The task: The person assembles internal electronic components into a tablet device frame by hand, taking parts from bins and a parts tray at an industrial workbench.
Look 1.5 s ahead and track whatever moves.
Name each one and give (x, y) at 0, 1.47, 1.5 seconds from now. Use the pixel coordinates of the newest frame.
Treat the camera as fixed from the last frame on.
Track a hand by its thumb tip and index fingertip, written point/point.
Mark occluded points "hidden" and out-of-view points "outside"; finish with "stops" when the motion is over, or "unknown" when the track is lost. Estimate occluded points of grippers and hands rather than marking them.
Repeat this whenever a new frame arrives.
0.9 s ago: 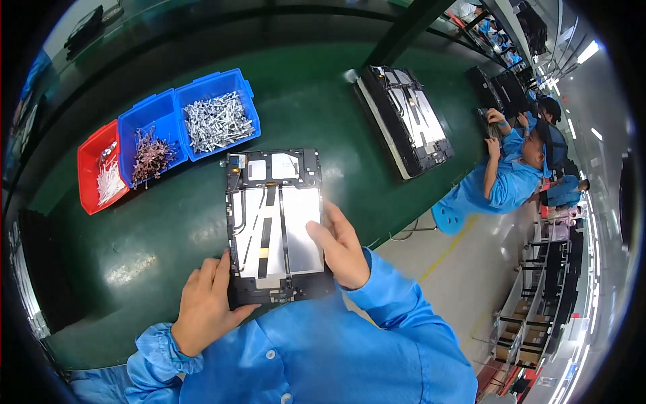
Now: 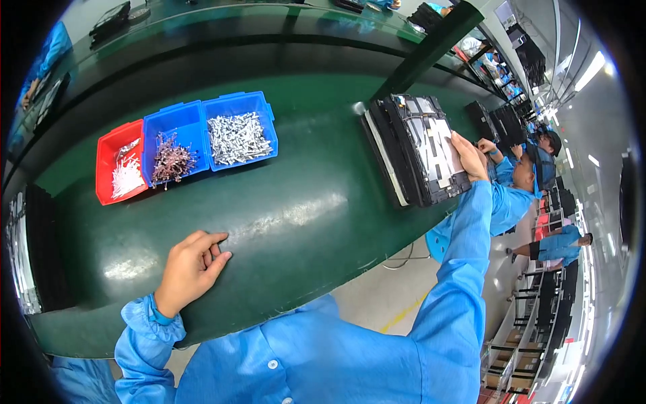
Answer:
black tablet frame with silver battery: (432, 147) (421, 140) (421, 140)
right hand: (453, 133)/(442, 131) (410, 158)/(440, 129) (411, 158)/(441, 129)

